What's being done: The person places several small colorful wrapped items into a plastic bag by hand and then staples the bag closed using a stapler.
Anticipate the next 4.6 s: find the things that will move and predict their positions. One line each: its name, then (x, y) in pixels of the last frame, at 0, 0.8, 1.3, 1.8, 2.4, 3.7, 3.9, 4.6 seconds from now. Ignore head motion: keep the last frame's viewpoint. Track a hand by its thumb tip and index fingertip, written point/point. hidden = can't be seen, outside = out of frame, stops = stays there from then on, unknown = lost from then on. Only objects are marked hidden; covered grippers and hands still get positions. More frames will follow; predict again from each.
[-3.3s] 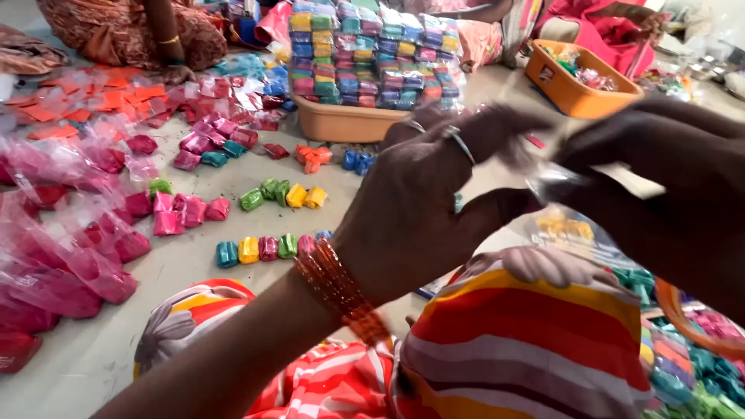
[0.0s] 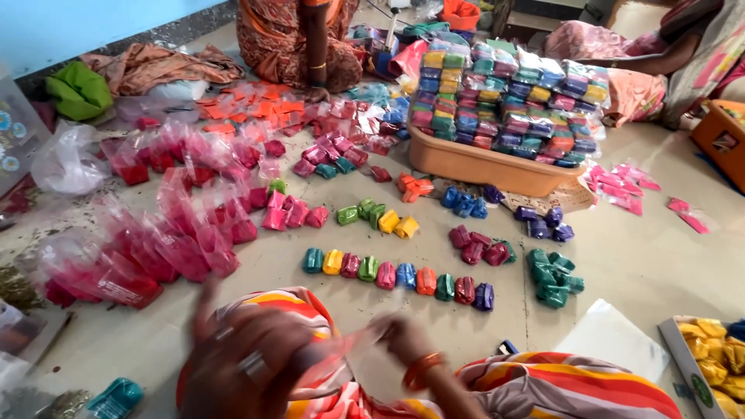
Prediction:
clear plastic bag: (347, 347) (407, 368) (426, 377) (425, 366) (424, 354) (388, 307) (393, 311) (403, 318)
purple wrapped packet: (483, 297) (483, 297) (483, 297) (483, 297) (483, 297) (497, 306) (486, 268) (447, 302)
left hand: (318, 407)/(300, 400) (368, 350)/(374, 348) (408, 347)/(407, 343) unknown
right hand: (388, 338)/(377, 327) (432, 379)/(446, 367) (441, 367)/(437, 351) unknown

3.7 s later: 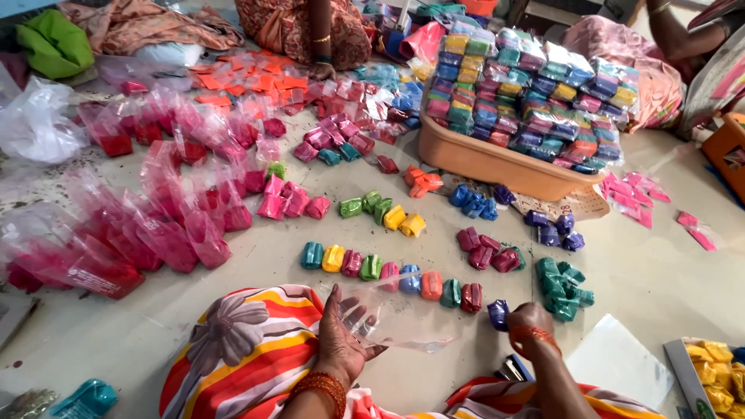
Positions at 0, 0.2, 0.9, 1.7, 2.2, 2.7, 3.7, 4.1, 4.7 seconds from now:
clear plastic bag: (393, 314) (399, 319) (410, 328) (417, 331) (437, 353) (457, 368) (453, 396) (453, 389) (452, 366)
purple wrapped packet: (499, 314) (500, 279) (466, 320) (447, 304) (399, 351) (406, 371) (392, 394) (388, 397) (393, 368)
left hand: (335, 288)/(354, 300) (336, 291)/(355, 301) (341, 295)/(362, 306) (355, 299)/(378, 311) (376, 307)/(399, 321) (385, 312)/(413, 329) (384, 323)/(391, 349) (373, 320)/(396, 348) (390, 317)/(394, 329)
right hand: (511, 316)/(514, 315) (513, 296)/(512, 290) (487, 322)/(489, 315) (467, 313)/(466, 315) (426, 355)/(422, 350) (426, 357)/(420, 341) (403, 384)/(406, 377) (398, 382)/(398, 365) (416, 362)/(405, 346)

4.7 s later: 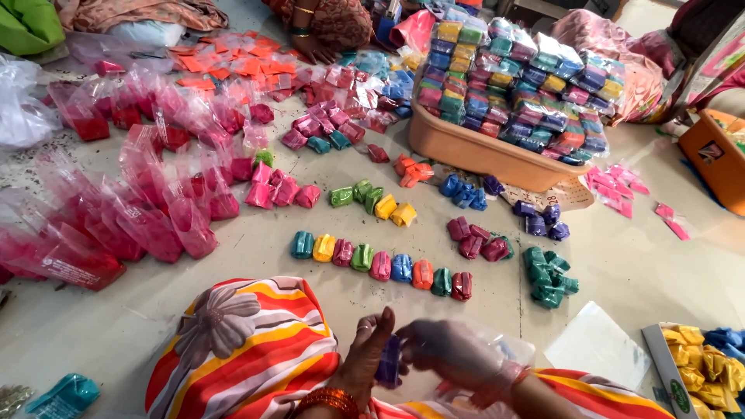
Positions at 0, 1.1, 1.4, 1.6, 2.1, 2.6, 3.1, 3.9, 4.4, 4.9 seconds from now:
clear plastic bag: (448, 358) (336, 283) (362, 287) (381, 294) (416, 310) (420, 328) (429, 331) (423, 335) (430, 338) (413, 305)
purple wrapped packet: (389, 361) (334, 300) (351, 308) (357, 314) (370, 338) (378, 355) (382, 358) (381, 361) (384, 362) (378, 337)
dark green wrapped packet: (441, 282) (441, 282) (448, 289) (469, 274) (401, 331) (366, 313) (370, 316) (368, 318) (371, 319) (358, 297)
left hand: (386, 311)/(389, 322) (283, 285)/(324, 271) (308, 283)/(349, 278) (320, 284)/(357, 282) (334, 293)/(374, 289) (348, 294)/(401, 312) (346, 288)/(403, 304) (355, 286)/(404, 301) (356, 289)/(404, 306) (329, 279)/(371, 293)
right hand: (413, 356)/(402, 339) (452, 288)/(459, 288) (458, 292)/(462, 294) (483, 275)/(483, 283) (420, 308)/(434, 322) (391, 322)/(397, 328) (395, 321)/(399, 327) (393, 333)/(388, 306) (390, 327)/(380, 309) (479, 268)/(484, 280)

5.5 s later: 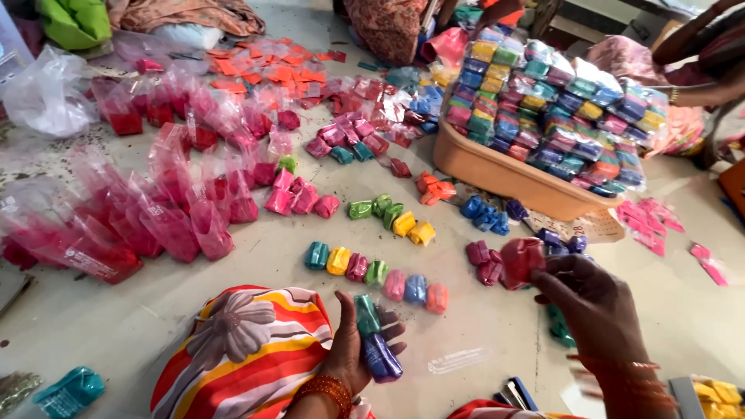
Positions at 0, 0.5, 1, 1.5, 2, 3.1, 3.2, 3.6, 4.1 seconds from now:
clear plastic bag: (419, 331) (425, 340) (427, 348) (425, 350) (426, 362) (409, 308) (408, 314) (407, 319) (412, 327)
purple wrapped packet: (381, 357) (383, 368) (388, 374) (387, 375) (385, 383) (378, 349) (377, 349) (377, 353) (374, 363)
dark green wrapped packet: (367, 315) (372, 321) (374, 326) (370, 319) (372, 323) hidden hidden (347, 305) (344, 312)
dark red wrapped packet: (521, 262) (447, 346) (401, 326) (394, 326) (398, 334) (364, 297) (365, 298) (367, 303) (368, 312)
blue wrapped packet: (416, 289) (416, 289) (416, 289) (416, 289) (416, 289) (416, 289) (416, 289) (415, 310) (518, 286)
left hand: (337, 294)/(380, 309) (344, 299)/(388, 315) (368, 305)/(410, 313) (376, 311)/(409, 313) (382, 318)/(414, 317) (346, 295)/(374, 291) (345, 294)/(374, 290) (344, 297)/(381, 296) (350, 311)/(382, 303)
right hand: (535, 278)/(532, 273) (462, 340)/(474, 346) (413, 331)/(407, 317) (409, 337)/(410, 327) (422, 375)/(406, 320) (457, 268)/(455, 262) (428, 292)/(428, 284) (422, 320)/(428, 319) (543, 302)/(548, 292)

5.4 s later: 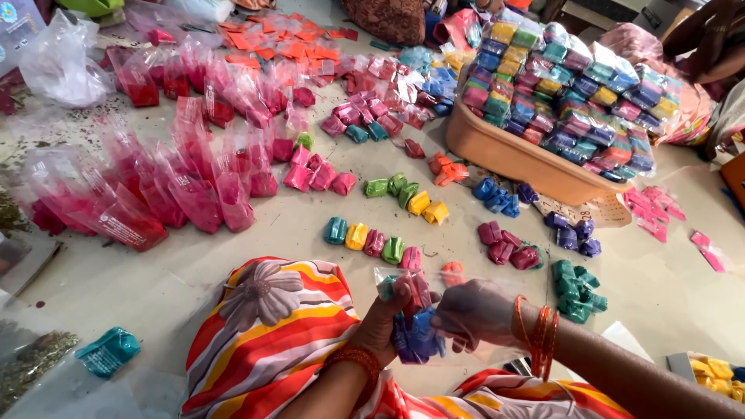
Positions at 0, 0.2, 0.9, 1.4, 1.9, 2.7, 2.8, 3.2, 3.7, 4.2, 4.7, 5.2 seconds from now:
clear plastic bag: (440, 317) (443, 320) (446, 322) (415, 289) (414, 274) (425, 291) (426, 295) (424, 301) (433, 305) (434, 314) (387, 286) (406, 285)
purple wrapped packet: (403, 342) (402, 345) (400, 346) (386, 322) (374, 315) (382, 330) (382, 331) (384, 333) (389, 335) (388, 339) (351, 316) (362, 313)
dark green wrapped packet: (388, 287) (390, 290) (388, 291) (358, 277) (358, 278) (358, 280) (358, 280) (362, 278) (369, 279) (374, 280) hidden hidden
dark red wrapped packet: (414, 293) (417, 296) (411, 296) (381, 272) (368, 264) (381, 278) (384, 279) (389, 280) (398, 282) (400, 285) (352, 268) (368, 268)
blue wrapped packet: (425, 333) (422, 339) (418, 341) (405, 309) (393, 292) (405, 325) (403, 330) (392, 334) (400, 333) (393, 336) (362, 310) (372, 298)
pink wrapped packet: (411, 258) (411, 258) (411, 258) (411, 258) (412, 258) (511, 260) (455, 293) (420, 320) (425, 326) (414, 333) (382, 311) (394, 306)
light green wrapped packet: (393, 250) (393, 250) (393, 250) (393, 250) (393, 250) (393, 250) (393, 250) (393, 250) (393, 250) (393, 250) (393, 250) (413, 268)
left hand: (399, 286)/(424, 286) (401, 289)/(424, 289) (391, 286)/(427, 286) (364, 273)/(387, 275) (337, 264)/(380, 258) (357, 275)/(394, 267) (360, 278)/(394, 267) (366, 276)/(398, 267) (375, 276)/(403, 270) (380, 276)/(406, 276) (321, 265)/(355, 254) (338, 261)/(372, 254)
right hand: (434, 321)/(447, 333) (434, 333)/(444, 340) (428, 296)/(423, 303) (500, 205)/(467, 191) (413, 262)/(416, 265) (524, 274)/(523, 272) (470, 292)/(474, 287) (464, 301)/(458, 292) (450, 323)/(453, 322) (426, 334)/(428, 328) (475, 191)/(465, 205) (427, 272)/(424, 274)

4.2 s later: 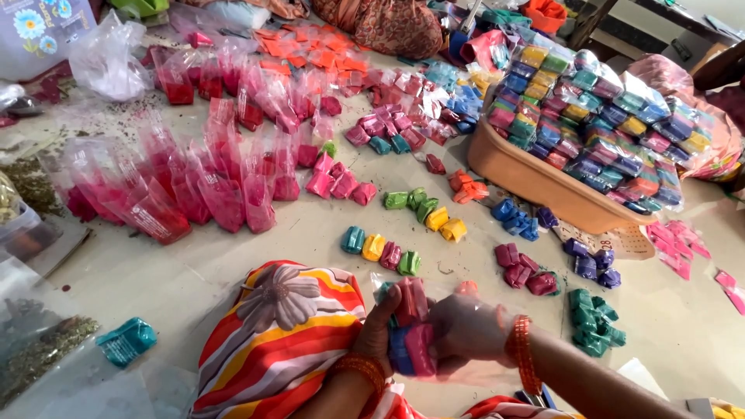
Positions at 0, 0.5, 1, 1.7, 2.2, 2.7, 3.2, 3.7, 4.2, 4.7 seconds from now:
clear plastic bag: (442, 332) (396, 300) (415, 300) (426, 322) (442, 330) (447, 335) (442, 343) (446, 345) (433, 329) (324, 258)
purple wrapped packet: (395, 354) (359, 327) (370, 325) (381, 350) (391, 356) (392, 362) (388, 362) (390, 374) (387, 358) hidden
dark green wrapped packet: (384, 293) hidden hidden (363, 295) (380, 299) (383, 302) (379, 302) (386, 311) (373, 299) hidden
dark red wrapped packet: (410, 300) (363, 279) (378, 280) (390, 295) (401, 307) (403, 308) (400, 311) (403, 313) (387, 299) hidden
blue wrapped packet: (403, 350) (368, 332) (380, 327) (393, 344) (406, 354) (408, 359) (401, 360) (403, 371) (399, 355) (305, 308)
pink wrapped packet: (421, 349) (387, 331) (401, 330) (412, 335) (431, 349) (432, 356) (426, 367) (433, 375) (427, 355) (319, 298)
light green wrapped packet: (409, 263) (409, 263) (422, 284) (443, 308) (422, 300) (429, 307) (426, 313) (425, 319) (411, 300) (286, 249)
left hand: (390, 289)/(416, 291) (334, 274)/(367, 265) (350, 271)/(383, 267) (366, 286)/(395, 282) (396, 301)/(413, 295) (401, 306)/(416, 301) (394, 301)/(417, 294) (406, 320)/(424, 305) (391, 307)/(410, 295) (266, 263)/(291, 242)
right hand: (434, 352)/(436, 346) (490, 212)/(480, 225) (435, 289)/(433, 291) (471, 311)/(476, 306) (433, 314)/(441, 305) (458, 350)/(451, 356) (444, 368)/(443, 372) (443, 329)/(438, 334) (468, 287)/(455, 287) (341, 264)/(337, 236)

